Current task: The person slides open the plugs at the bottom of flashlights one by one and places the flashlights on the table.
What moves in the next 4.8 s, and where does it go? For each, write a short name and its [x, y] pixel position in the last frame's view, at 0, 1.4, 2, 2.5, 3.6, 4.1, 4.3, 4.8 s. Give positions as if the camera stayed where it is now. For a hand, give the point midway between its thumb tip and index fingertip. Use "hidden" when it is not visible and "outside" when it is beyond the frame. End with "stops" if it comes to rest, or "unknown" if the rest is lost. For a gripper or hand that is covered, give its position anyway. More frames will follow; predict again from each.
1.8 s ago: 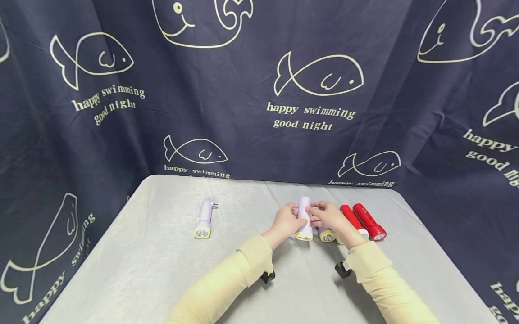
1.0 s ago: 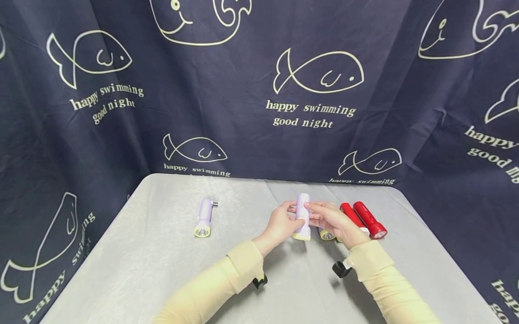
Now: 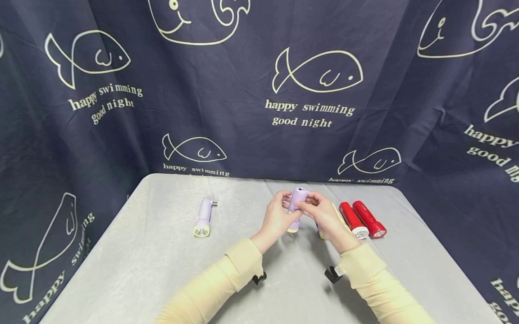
lavender flashlight: [296, 210] [293, 211] [292, 214] [292, 213] [289, 212] stops
left hand: [302, 202] [299, 203] [297, 206] [297, 205] [290, 198] stops
right hand: [304, 200] [302, 199] [299, 201] [299, 201] [295, 203] [292, 204] stops

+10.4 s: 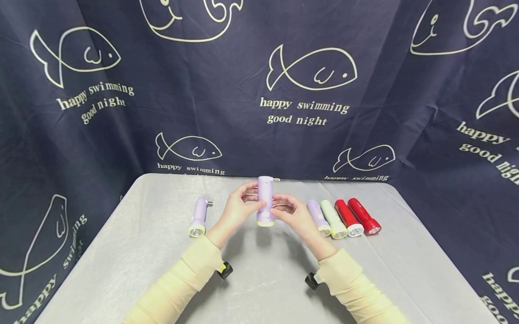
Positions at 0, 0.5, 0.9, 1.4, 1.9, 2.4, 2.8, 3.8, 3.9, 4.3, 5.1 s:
lavender flashlight: [265, 201] [257, 202] [255, 203] [251, 202] [246, 204] [240, 207] [236, 211] [227, 215] stops
left hand: [267, 194] [260, 194] [258, 196] [252, 198] [246, 208] [241, 212] [236, 215] [227, 217] [227, 217] stops
right hand: [276, 205] [268, 209] [265, 210] [262, 208] [255, 210] [249, 213] [244, 215] [234, 219] stops

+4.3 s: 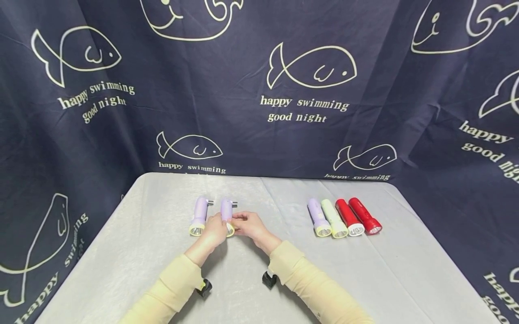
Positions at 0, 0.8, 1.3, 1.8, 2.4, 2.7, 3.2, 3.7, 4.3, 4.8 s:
left hand: [228, 218] [227, 220] [227, 216] [235, 208] [251, 201] [259, 194] [273, 189] [285, 189] [298, 195] [303, 200]
right hand: [234, 220] [234, 222] [237, 221] [246, 216] [263, 204] [273, 200] [289, 194] [304, 193] [313, 197] [316, 205]

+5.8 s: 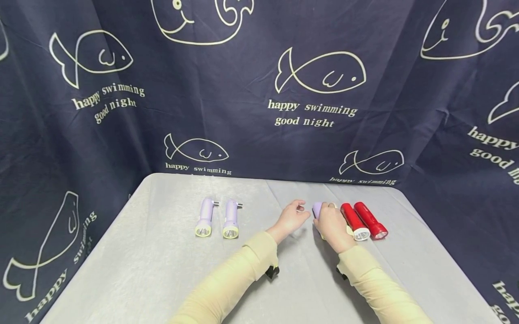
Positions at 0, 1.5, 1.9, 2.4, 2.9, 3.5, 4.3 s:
lavender flashlight: [320, 219] [315, 212] [310, 212] [308, 212] [306, 212] [299, 210] [293, 208]
left hand: [312, 208] [312, 206] [310, 203] [309, 203] [305, 202] [298, 198] [293, 196]
right hand: [326, 215] [318, 208] [315, 208] [312, 208] [309, 208] [307, 202] [300, 204]

